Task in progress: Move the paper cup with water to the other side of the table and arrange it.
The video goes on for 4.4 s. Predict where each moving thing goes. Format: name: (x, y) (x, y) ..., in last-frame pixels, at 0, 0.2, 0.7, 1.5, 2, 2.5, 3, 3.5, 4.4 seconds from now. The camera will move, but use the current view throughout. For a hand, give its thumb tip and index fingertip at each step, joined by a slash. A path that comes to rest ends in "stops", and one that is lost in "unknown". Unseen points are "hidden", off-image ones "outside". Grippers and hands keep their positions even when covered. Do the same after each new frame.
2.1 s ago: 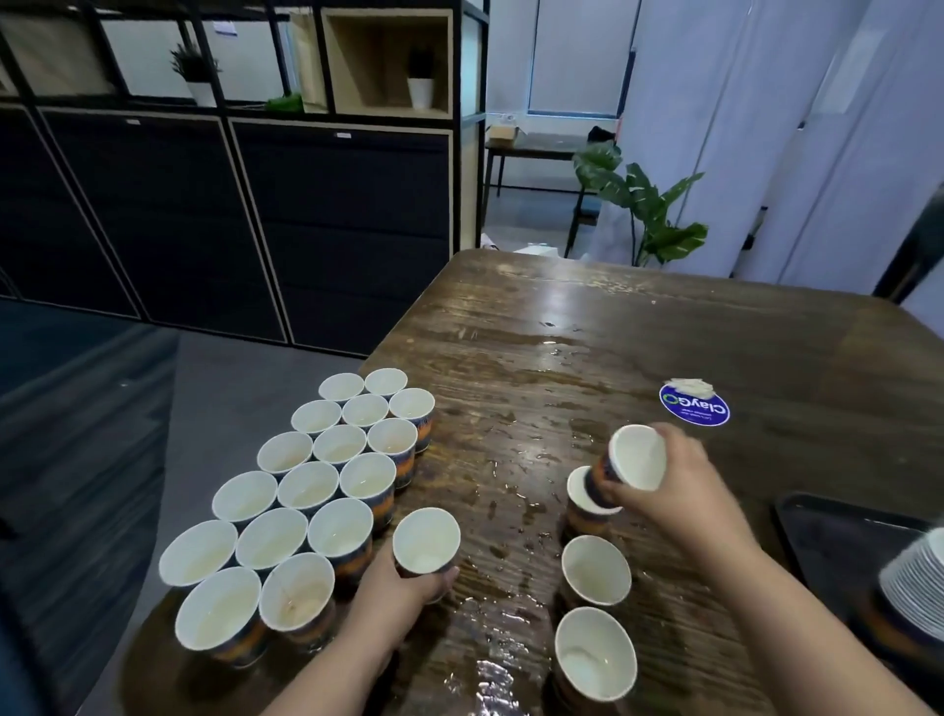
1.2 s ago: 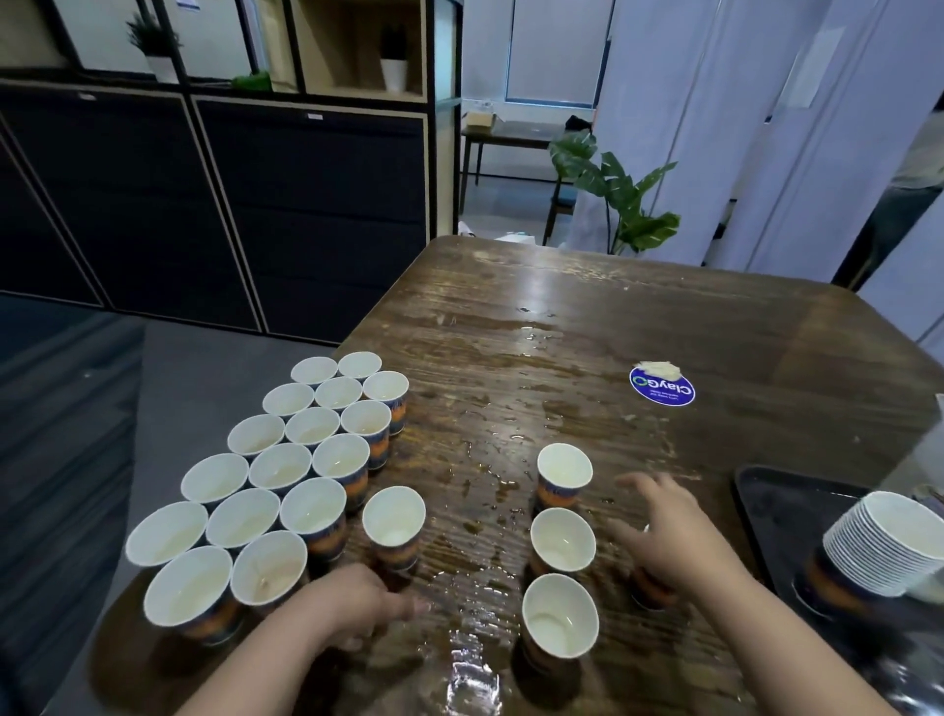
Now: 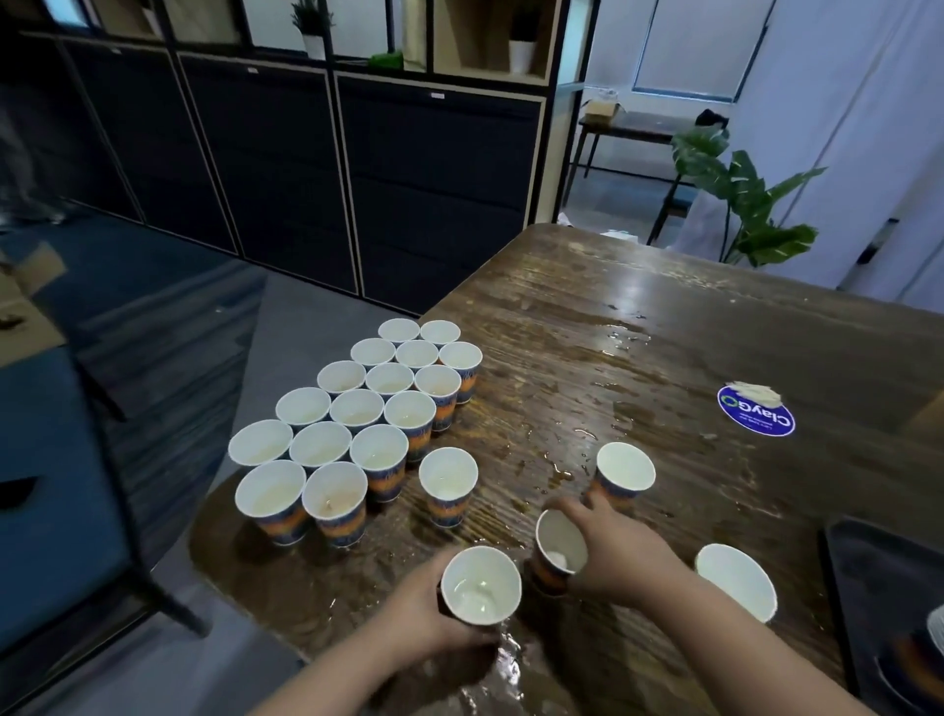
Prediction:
paper cup with water: (448, 484) (448, 484) (448, 484) (448, 484) (448, 484) (447, 480) (435, 457) stops
paper cup with water: (559, 551) (485, 561) (414, 540) (401, 513) (401, 508) stops
paper cup with water: (481, 592) (384, 579) (325, 568) (343, 565) (344, 561) (345, 560) (347, 563) (346, 561) (357, 560)
left hand: (499, 642)/(485, 557) (402, 625)/(389, 547) (340, 618)/(337, 535) (330, 613)/(345, 563) (331, 609)/(342, 563) (308, 618)/(320, 556) (327, 614)/(333, 532) (331, 603)/(340, 563) (341, 597)/(354, 553)
right hand: (545, 573)/(542, 498) (480, 586)/(474, 505) (395, 578)/(423, 505) (396, 559)/(408, 540) (394, 549)/(412, 506) (426, 534)/(469, 486) (423, 482)/(451, 449) (391, 555)/(407, 495) (405, 552)/(406, 492)

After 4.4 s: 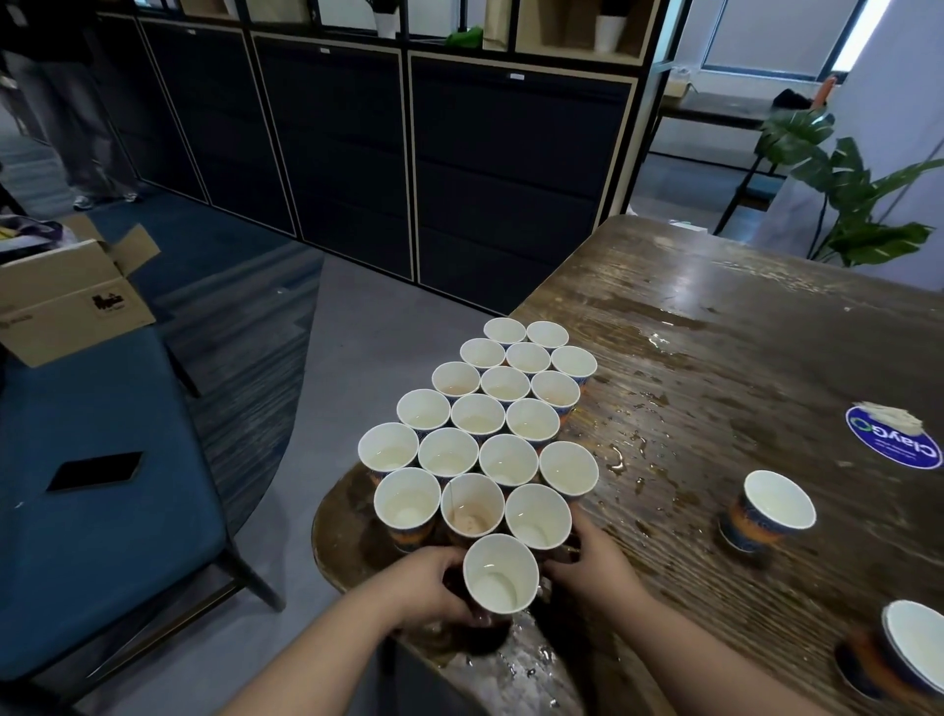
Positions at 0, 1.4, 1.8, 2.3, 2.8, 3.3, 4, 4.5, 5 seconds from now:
paper cup with water: (767, 512) (767, 512) (772, 511) (770, 514) (766, 529) (658, 473) (604, 451) (587, 432) (587, 432)
paper cup with water: (500, 580) hidden hidden hidden hidden (506, 559) stops
empty paper cup: (910, 647) (912, 637) (891, 632) outside outside stops
empty paper cup: (866, 661) (877, 666) (857, 664) (940, 712) outside stops
left hand: (489, 620)/(493, 571) (805, 565)/(804, 533) (810, 548)/(764, 445) (807, 541)/(800, 463) (805, 552)/(809, 459) (665, 400)/(631, 347) (440, 331)/(440, 364) (448, 337)/(465, 379) (451, 334)/(457, 375)
right hand: (541, 573)/(539, 509) (887, 628)/outside (863, 634)/(942, 609) outside (759, 587)/(800, 509) (630, 496)/(669, 459) (609, 483)/(610, 449) (606, 438)/(583, 423) (614, 435)/(587, 431)

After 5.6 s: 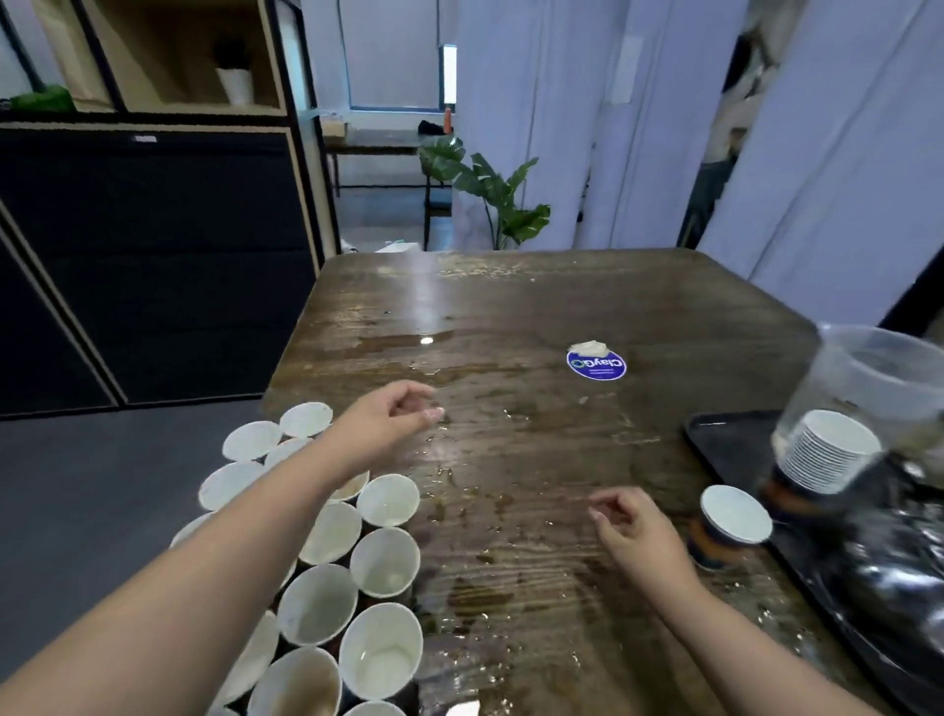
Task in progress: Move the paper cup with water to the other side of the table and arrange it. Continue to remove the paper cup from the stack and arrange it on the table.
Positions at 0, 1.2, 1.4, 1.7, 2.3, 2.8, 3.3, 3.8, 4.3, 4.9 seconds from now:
empty paper cup: (732, 518) (683, 485) (673, 482) (664, 438) (622, 532) (615, 524) stops
empty paper cup: (712, 548) (654, 501) (643, 501) (594, 480) (574, 474) stops
stack of paper cups: (816, 462) (816, 462) (816, 462) (816, 462) (816, 462) (816, 462) (824, 461) (832, 459) (834, 470) (834, 470)
empty paper cup: hidden hidden hidden hidden hidden hidden hidden hidden (899, 425) (756, 499)
empty paper cup: hidden hidden hidden hidden hidden hidden hidden hidden (902, 408) (766, 478)
stained paper cup: hidden hidden hidden hidden hidden hidden hidden hidden (936, 387) (793, 453)
left hand: (444, 412)/(441, 395) (689, 532)/(686, 473) (682, 524)/(670, 472) (631, 515)/(598, 464) (593, 509)/(562, 461) (595, 436)/(563, 369) (853, 477)/(766, 425) (836, 459)/(812, 440) (891, 467)/(810, 370) (769, 540)/(763, 460)
right hand: (588, 518)/(584, 510) (678, 504)/(686, 507) (675, 493)/(677, 512) (691, 446)/(691, 466) (638, 555)/(632, 553) (705, 504)/(696, 496) (826, 436)/(832, 436) (829, 438)/(832, 444) (887, 402)/(888, 411) (774, 481)/(764, 496)

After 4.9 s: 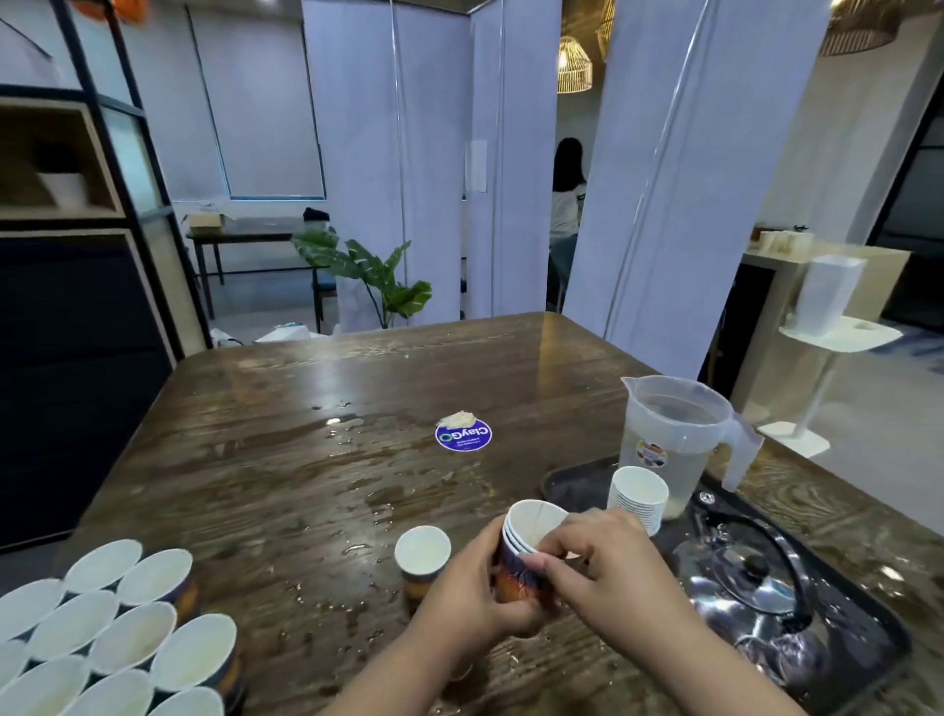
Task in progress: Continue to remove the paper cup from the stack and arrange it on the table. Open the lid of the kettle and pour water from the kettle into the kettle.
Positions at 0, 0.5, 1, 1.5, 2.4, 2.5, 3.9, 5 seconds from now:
empty paper cup: (519, 579) (358, 585) (366, 623) (361, 614) stops
empty paper cup: (528, 554) (472, 582) (494, 664) (463, 660) (486, 690) (482, 692) outside hidden
stained paper cup: (537, 528) (491, 536) (505, 625) (470, 625) (576, 635) (601, 652) outside hidden
left hand: (547, 614)/(543, 530) (383, 619)/(346, 553) (398, 658)/(340, 591) (490, 709)/(470, 567) outside/(482, 637) outside/(484, 655) (526, 634)/(503, 626) (670, 510)/(626, 459)
right hand: (524, 559)/(533, 571) (489, 556)/(502, 578) (496, 668)/(516, 680) (459, 652)/(484, 662) (548, 650)/(602, 575) (574, 667)/(623, 592) outside/(677, 700) (792, 556)/(777, 526)

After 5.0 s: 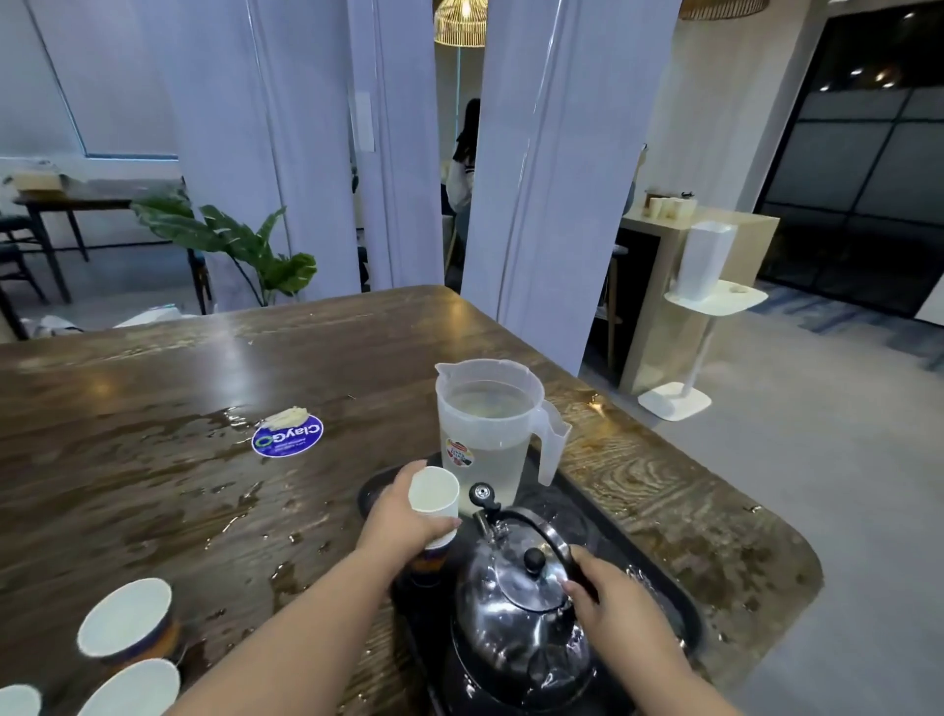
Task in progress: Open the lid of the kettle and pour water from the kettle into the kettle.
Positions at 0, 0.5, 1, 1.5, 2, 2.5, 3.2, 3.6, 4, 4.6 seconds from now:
stack of paper cups: (432, 520) (388, 471) stops
steel kettle: (524, 608) (513, 600) (517, 599) (514, 607) (509, 614) (507, 613) (501, 590) stops
kettle lid with black knob: (531, 570) (531, 570) (531, 570) (531, 570) (510, 556) (522, 554) (618, 600) (620, 585) stops
clear plastic pitcher: (488, 431) (488, 431) (488, 431) (488, 431) (488, 431) (488, 431) (488, 431) (488, 434) (488, 436) (539, 450)
left hand: (459, 522)/(424, 462) (414, 471)/(373, 423) (503, 537)/(511, 475) (517, 629)/(500, 488) (512, 623)/(492, 492) (512, 615)/(487, 490) (497, 486)/(468, 461) (476, 383)/(456, 408) (466, 415)/(467, 414) (502, 425)/(515, 420)
right hand: (565, 571)/(560, 533) (552, 556)/(551, 520) (558, 541)/(547, 511) (541, 519)/(543, 491) (487, 553)/(522, 556) (514, 527)/(541, 551) (604, 582)/(633, 591) (557, 420)/(566, 433) (534, 392)/(527, 430) (615, 407)/(596, 454)

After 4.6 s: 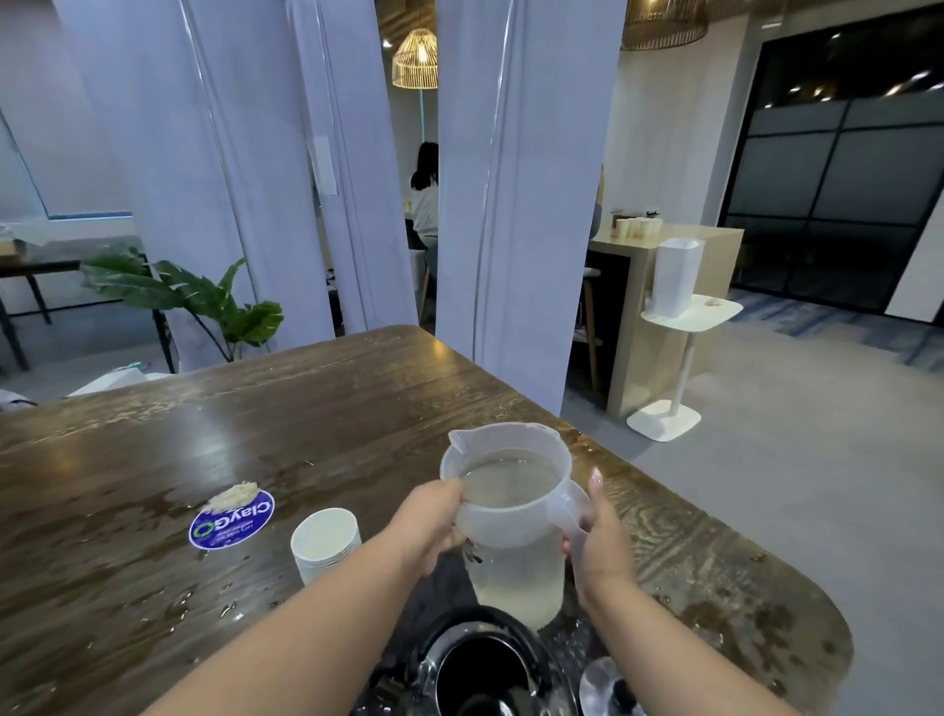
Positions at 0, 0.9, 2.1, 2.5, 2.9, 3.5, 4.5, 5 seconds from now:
clear plastic pitcher: (512, 523) outside outside outside outside outside outside outside
left hand: (462, 503)/(477, 495) outside/(619, 667) outside outside outside outside outside outside
right hand: (591, 471)/(575, 529) (894, 689)/(854, 689) (793, 683)/(774, 700) (781, 650)/(764, 680) (775, 645)/(753, 677) (743, 607)/(730, 647) (702, 538)/(715, 600) (711, 527)/(721, 589)

